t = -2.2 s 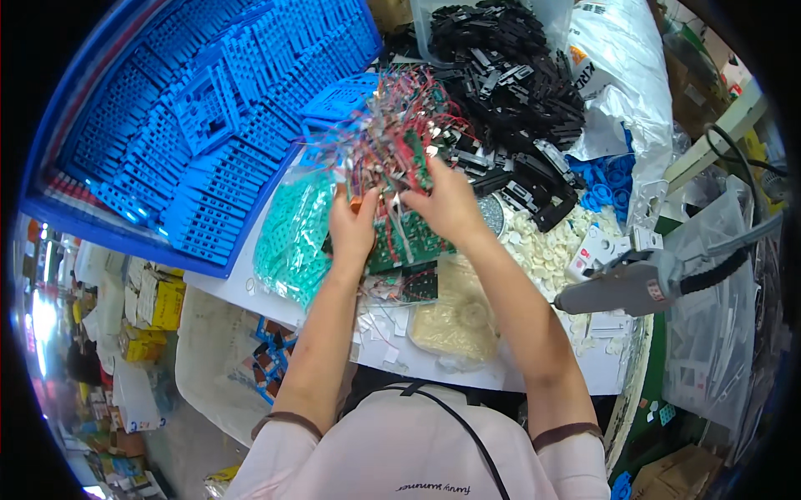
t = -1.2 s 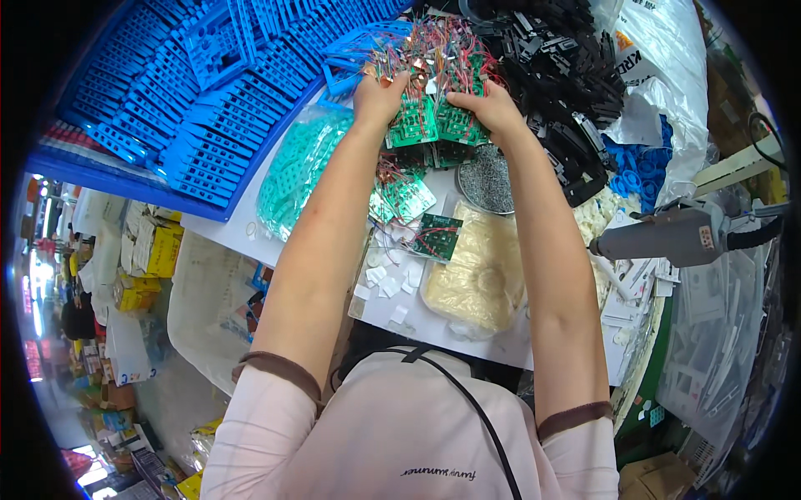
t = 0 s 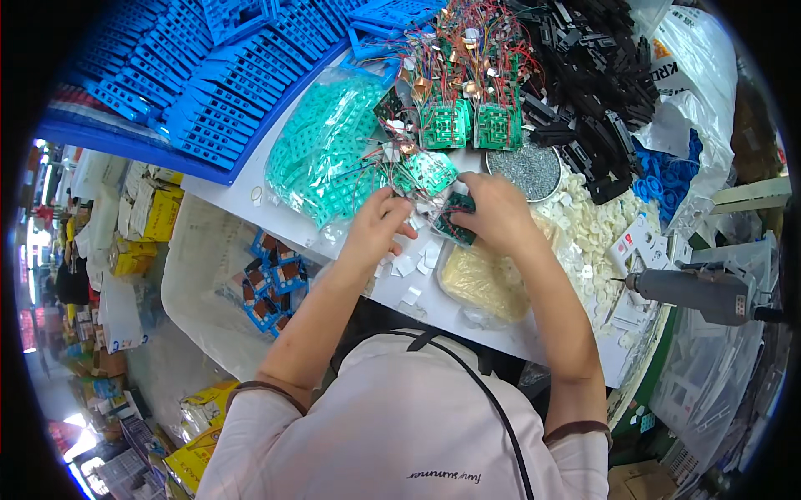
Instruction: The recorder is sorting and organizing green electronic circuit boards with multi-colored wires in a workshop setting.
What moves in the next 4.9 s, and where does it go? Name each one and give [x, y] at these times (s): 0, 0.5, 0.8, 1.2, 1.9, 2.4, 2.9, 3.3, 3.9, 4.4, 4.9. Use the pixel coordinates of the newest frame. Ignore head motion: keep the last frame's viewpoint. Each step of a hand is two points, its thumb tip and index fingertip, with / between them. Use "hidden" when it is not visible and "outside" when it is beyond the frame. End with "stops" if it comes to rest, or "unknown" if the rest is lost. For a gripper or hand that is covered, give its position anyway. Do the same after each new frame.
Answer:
single green circuit board with wires: [457, 219] [460, 188] [454, 169] [408, 186] [410, 147] [417, 154] [425, 136] [424, 132] hidden hidden hidden
single green circuit board with wires: [425, 174] [418, 172] [402, 150] [382, 123] [345, 126] [336, 146] [376, 124] [386, 113] hidden hidden hidden
left hand: [405, 201]/[399, 194] [405, 177]/[402, 192] [376, 165]/[369, 172] [355, 139]/[353, 135] [344, 107]/[337, 111] [332, 125]/[327, 108] [375, 108]/[372, 86] [383, 94]/[374, 73] [477, 150]/[509, 119] [438, 88]/[470, 76] [555, 397]/[566, 399]
right hand: [461, 213]/[467, 182] [451, 171]/[450, 168] [451, 150]/[448, 152] [411, 169]/[406, 154] [418, 129]/[417, 137] [426, 130]/[422, 130] [437, 119]/[447, 124] [430, 122]/[460, 103] [505, 319]/[524, 292] [477, 441]/[479, 437] [375, 406]/[373, 404]

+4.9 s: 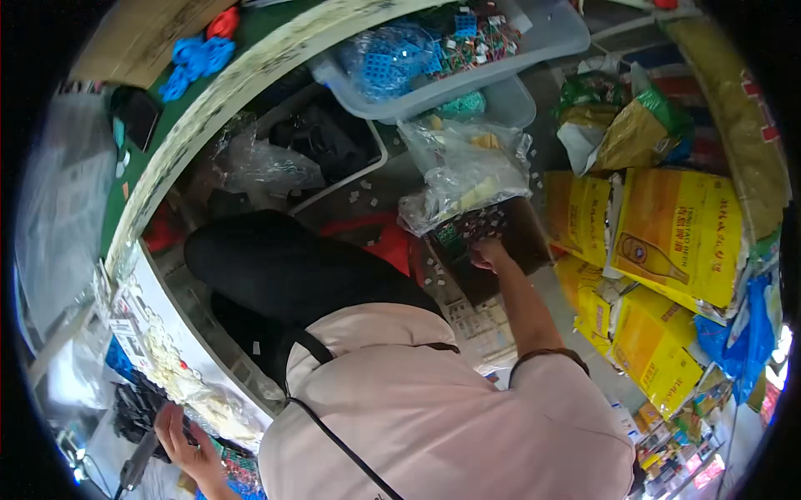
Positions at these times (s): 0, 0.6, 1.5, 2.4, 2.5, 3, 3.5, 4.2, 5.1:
left hand: [186, 425]/[177, 407] [465, 125]/[503, 92] [451, 134]/[485, 101] [454, 130]/[486, 102] unknown
right hand: [472, 244]/[472, 249] [449, 184]/[448, 188] [453, 191]/[451, 195] [442, 192]/[441, 196] [444, 194]/[443, 198] [441, 195]/[440, 199] [442, 197]/[442, 202] [439, 192]/[440, 197] [440, 186]/[441, 191]

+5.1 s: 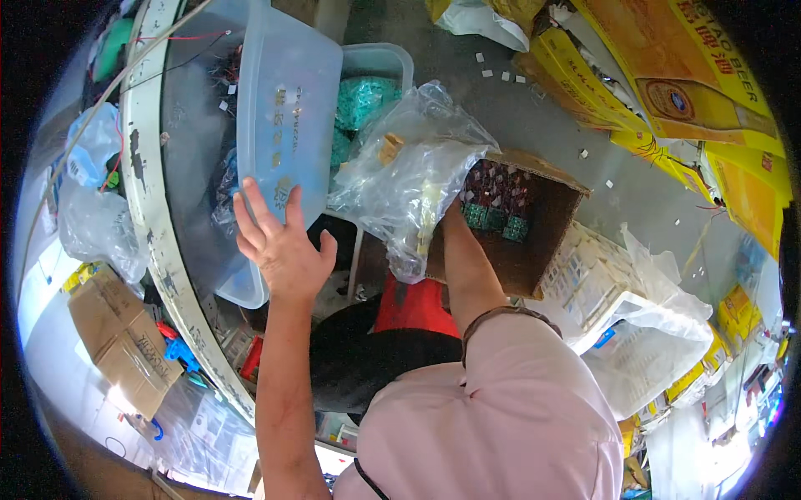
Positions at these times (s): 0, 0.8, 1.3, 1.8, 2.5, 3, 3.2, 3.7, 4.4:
stack of green circuit boards with colored wires: hidden [456, 211] [515, 221] [415, 325] outside outside outside outside outside
left hand: [316, 233]/[296, 188] [269, 344]/[241, 318] [290, 358]/[264, 337] [280, 435]/[269, 397] outside outside outside outside outside
right hand: [434, 182]/[440, 182] [457, 188]/[460, 185] [524, 226]/[520, 222] [436, 345]/[394, 297] outside outside/[412, 499] outside/[415, 499] outside outside

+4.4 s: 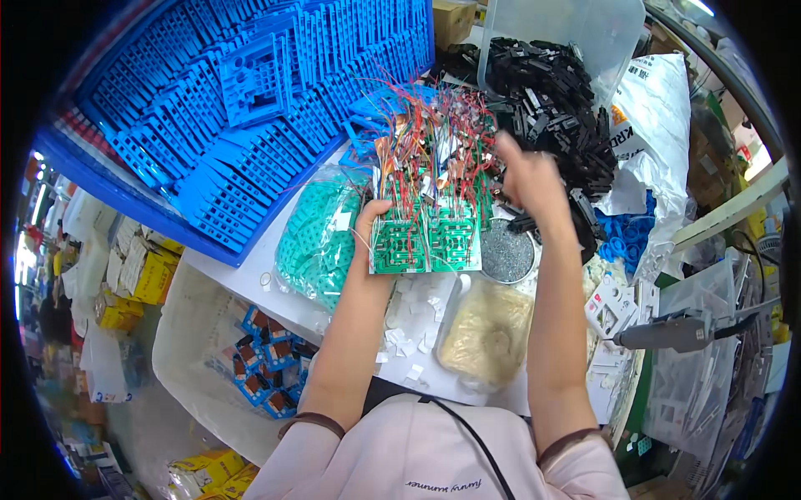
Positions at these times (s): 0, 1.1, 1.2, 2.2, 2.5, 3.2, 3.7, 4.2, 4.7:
stack of green circuit boards with colored wires: [429, 197] [439, 165] [441, 165] [447, 157] [450, 156] [446, 155] [445, 150] [449, 154] [448, 160]
left hand: [386, 201]/[414, 175] [415, 163]/[431, 157] [418, 162]/[432, 156] [441, 150]/[417, 123] [440, 150]/[417, 124] [436, 147]/[414, 120] [432, 143]/[405, 119] [432, 150]/[391, 123] [406, 124]/[399, 103]
right hand: [495, 145]/[505, 182] [469, 137]/[469, 136] [469, 137]/[469, 135] [466, 133]/[481, 131] [465, 134]/[481, 138] [460, 165]/[476, 136] [456, 169]/[470, 135] [469, 165]/[497, 139] [475, 194]/[498, 163]

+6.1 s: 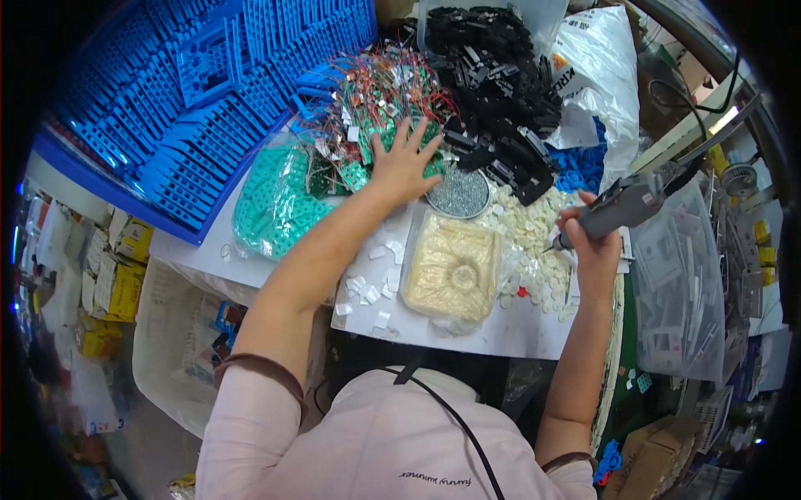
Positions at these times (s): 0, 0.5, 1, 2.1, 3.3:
gray electric screwdriver: [613, 211] [621, 218] [623, 209] [590, 201] [590, 201]
clear bag of teal rubber keypads: [278, 200] [278, 200] [278, 200] [293, 220] [293, 207]
left hand: [434, 180]/[437, 139] [403, 167]/[417, 130] [396, 182]/[417, 139] [270, 167]/[260, 167] [258, 158]/[254, 143]
right hand: [569, 221]/[582, 196] [572, 231]/[584, 208] [581, 223]/[601, 196] [403, 236]/[398, 222] [355, 209]/[358, 199]

